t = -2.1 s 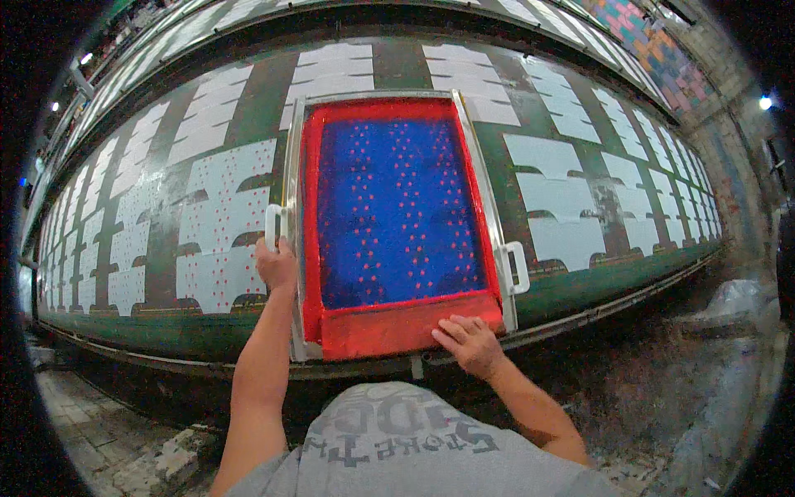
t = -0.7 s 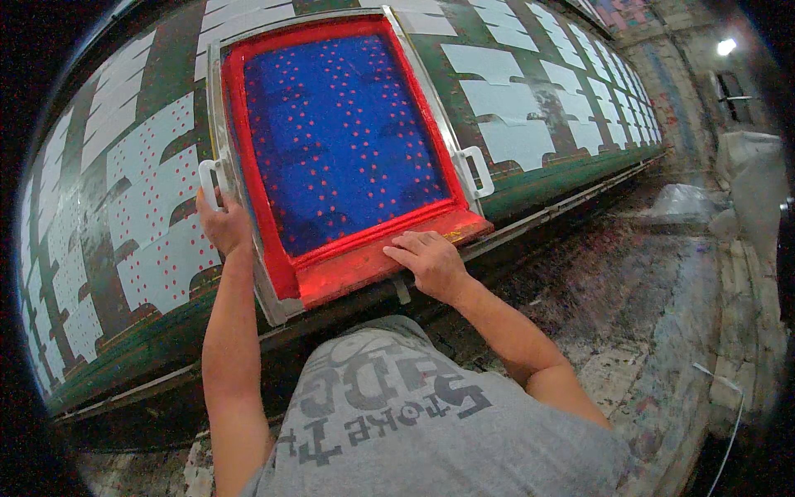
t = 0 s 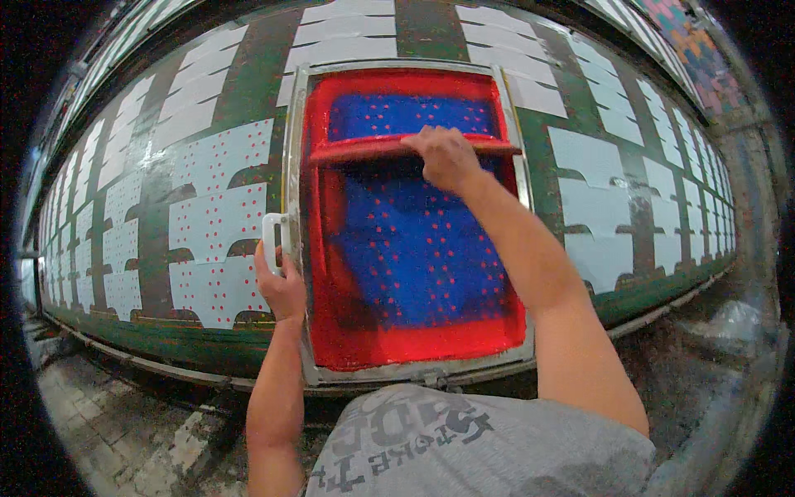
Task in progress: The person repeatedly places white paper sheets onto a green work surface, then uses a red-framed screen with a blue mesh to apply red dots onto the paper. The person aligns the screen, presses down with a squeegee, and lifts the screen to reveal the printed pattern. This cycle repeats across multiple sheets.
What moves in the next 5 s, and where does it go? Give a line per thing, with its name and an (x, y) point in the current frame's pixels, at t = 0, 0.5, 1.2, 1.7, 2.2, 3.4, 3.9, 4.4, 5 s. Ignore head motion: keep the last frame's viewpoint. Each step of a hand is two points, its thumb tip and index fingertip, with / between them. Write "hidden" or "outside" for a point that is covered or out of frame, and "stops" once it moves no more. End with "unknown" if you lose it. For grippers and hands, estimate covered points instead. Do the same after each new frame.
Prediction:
red-framed blue mesh printing screen: (412, 214) (411, 207) (413, 220) (416, 220) (421, 217) (419, 198) stops
red ink-covered squeegee: (414, 149) (408, 82) (415, 131) (431, 275) (428, 351) (451, 354) stops
left hand: (282, 254)/(261, 239) (281, 260)/(260, 245) (280, 256)/(260, 241) (281, 245)/(266, 233) (280, 240)/(266, 227) (251, 274)/(236, 263) (329, 291)/(318, 272) (525, 226)/(525, 215) (580, 192)/(578, 183)
right hand: (423, 153)/(407, 144) (418, 81)/(403, 68) (438, 129)/(413, 119) (448, 271)/(427, 264) (447, 344)/(430, 333) (544, 370)/(544, 358) (586, 336)/(589, 325) (631, 286)/(636, 286) (614, 167)/(614, 162)

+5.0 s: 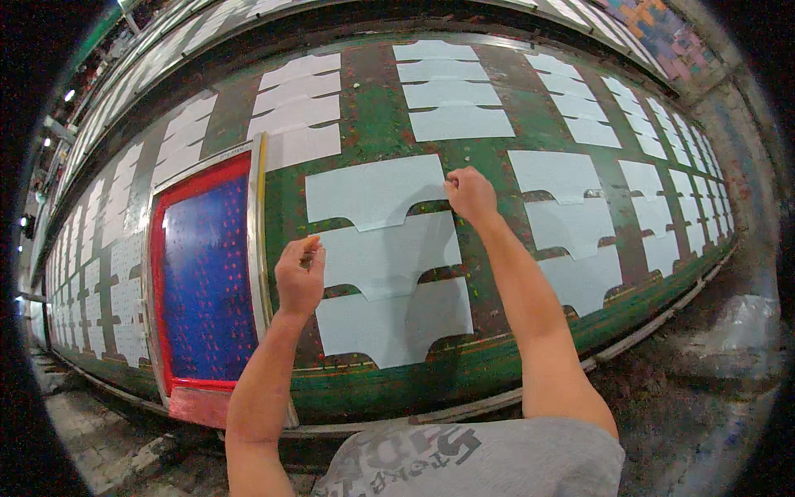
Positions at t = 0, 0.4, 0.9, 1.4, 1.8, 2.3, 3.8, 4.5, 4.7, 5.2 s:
left hand: (318, 248)/(315, 238) (318, 218)/(313, 204) (317, 190)/(314, 183) (317, 186)/(313, 180) (310, 179)/(305, 181) (309, 173)/(302, 177) (339, 240)/(312, 215) (451, 274)/(436, 223) (371, 266)/(341, 227) (368, 237)/(334, 204)
right hand: (446, 184)/(451, 176) (434, 160)/(441, 157) (433, 166)/(435, 161) (441, 172)/(445, 171) (437, 153)/(441, 153) (433, 147)/(439, 149) (443, 212)/(443, 203) (506, 220)/(504, 214) (517, 245)/(515, 238) (487, 266)/(487, 258)

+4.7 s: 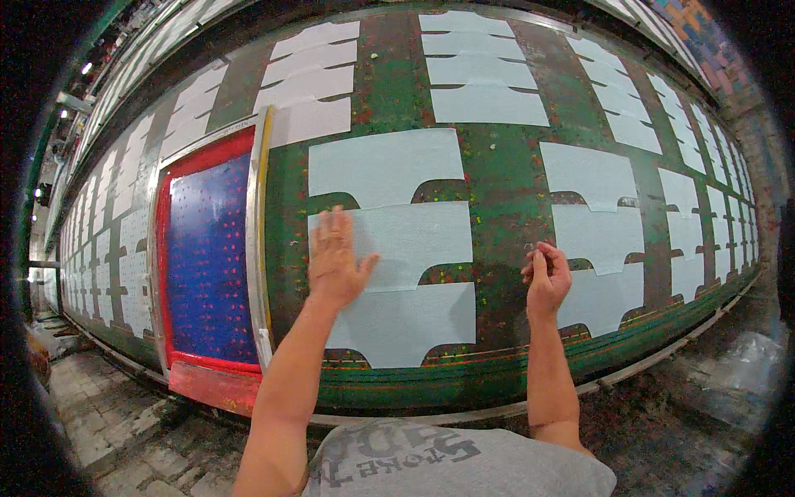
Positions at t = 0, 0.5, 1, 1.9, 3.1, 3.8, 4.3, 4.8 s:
red-framed blue mesh printing screen: (211, 257) (211, 257) (211, 257) (211, 257) (222, 263) (226, 250) (335, 242) (388, 251)
left hand: (376, 256)/(346, 212) (375, 225)/(340, 186) (457, 173)/(429, 133) (386, 213)/(353, 175) (160, 283)/(161, 284) (148, 272)/(154, 277) (203, 266)/(209, 269) (238, 278)/(246, 278)
right hand: (537, 251)/(536, 243) (502, 271)/(502, 263) (498, 284)/(501, 276) (533, 253)/(530, 250) (291, 343)/(309, 322) (287, 339)/(313, 314) (458, 323)/(484, 302) (516, 330)/(531, 310)

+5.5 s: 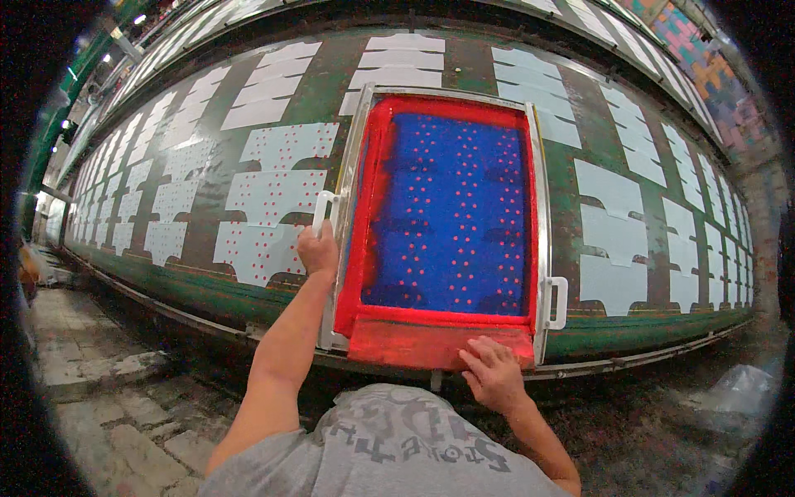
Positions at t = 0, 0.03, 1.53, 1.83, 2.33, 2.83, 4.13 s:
red ink-covered squeegee: (441, 342) (440, 338) (447, 262) (454, 167) (454, 107) (456, 119) (444, 336)
left hand: (326, 221)/(321, 231) (326, 220)/(321, 229) (328, 224)/(317, 207) (323, 227)/(312, 213) (321, 232)/(309, 220) (319, 229)/(309, 219) (321, 211)/(311, 194)
right hand: (470, 374)/(464, 353) (470, 371)/(463, 350) (457, 267)/(449, 252) (461, 171)/(453, 166) (466, 107)/(453, 98) (469, 116)/(454, 107) (449, 345)/(436, 322)

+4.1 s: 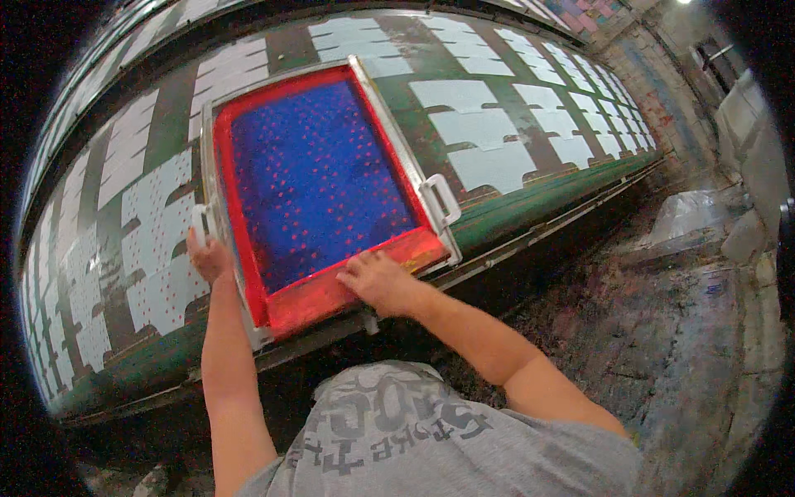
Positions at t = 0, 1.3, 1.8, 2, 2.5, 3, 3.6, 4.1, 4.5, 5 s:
red-framed blue mesh printing screen: (320, 186) (312, 162) stops
left hand: (205, 238)/(190, 226) (187, 219)/(171, 223) (416, 110)/(418, 104) (422, 101)/(421, 94) (403, 96)/(401, 90) (394, 90)/(388, 91) (460, 106)/(443, 84) (490, 111)/(479, 89) (446, 128)/(435, 105) (430, 122)/(426, 124)
right hand: (368, 291)/(344, 275) (514, 144)/(512, 128) (481, 94)/(481, 91) (472, 85)/(474, 84) (479, 89)/(481, 88) (476, 80)/(477, 82) (476, 81)/(475, 83) (502, 110)/(503, 107) (502, 119)/(504, 116) (498, 113)/(497, 109)

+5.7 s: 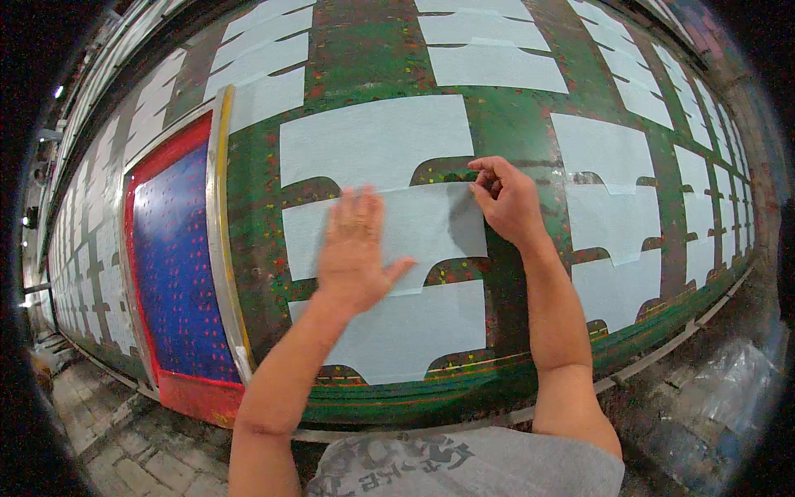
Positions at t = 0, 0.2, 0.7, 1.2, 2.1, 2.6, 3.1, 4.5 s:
white cut sheet: (605, 149) (605, 149) (605, 149) (605, 149) (605, 149) (591, 149) stops
left hand: (408, 259)/(374, 193) (495, 259)/(479, 189) (359, 252)/(321, 206) (349, 243)/(313, 202) (431, 210)/(409, 171) (545, 146)/(542, 127) (534, 125)/(531, 116) (522, 108)/(513, 107)
right hand: (475, 186)/(475, 169) (497, 173)/(501, 161) (526, 274)/(522, 265) (580, 396)/(580, 396) (651, 176)/(651, 168) (626, 132)/(624, 127) (638, 142)/(639, 141) (633, 135)/(634, 133)

